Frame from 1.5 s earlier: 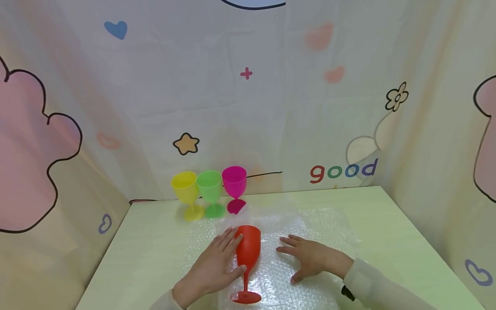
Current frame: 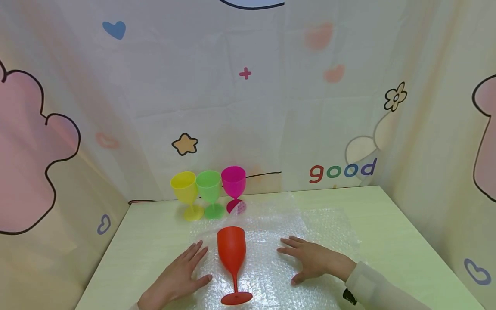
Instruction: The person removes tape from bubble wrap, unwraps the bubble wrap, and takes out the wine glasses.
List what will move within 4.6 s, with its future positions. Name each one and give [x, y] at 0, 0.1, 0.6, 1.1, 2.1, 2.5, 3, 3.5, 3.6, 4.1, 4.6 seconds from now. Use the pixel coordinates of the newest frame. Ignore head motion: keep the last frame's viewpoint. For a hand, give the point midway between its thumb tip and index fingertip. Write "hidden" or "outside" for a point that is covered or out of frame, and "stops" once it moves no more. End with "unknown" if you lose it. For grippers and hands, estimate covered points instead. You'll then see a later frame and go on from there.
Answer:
red plastic wine glass: [233, 261] [233, 261] [233, 261] [233, 261] [233, 261] [233, 261] [233, 261] [233, 261] [247, 262] [247, 262] [243, 257]
left hand: [216, 254] [217, 253] [228, 253] [226, 261] [226, 264] [226, 263] [234, 254] [249, 273] [252, 276] [255, 280] [251, 277]

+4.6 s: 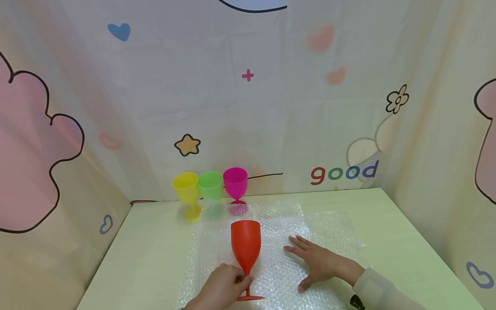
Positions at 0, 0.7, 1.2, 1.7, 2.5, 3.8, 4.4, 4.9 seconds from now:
red plastic wine glass: [246, 256] [223, 236] [204, 218] [185, 209] [167, 210] [171, 216] stops
left hand: [253, 278] [234, 257] [218, 239] [201, 227] [184, 221] [186, 222] [183, 227] unknown

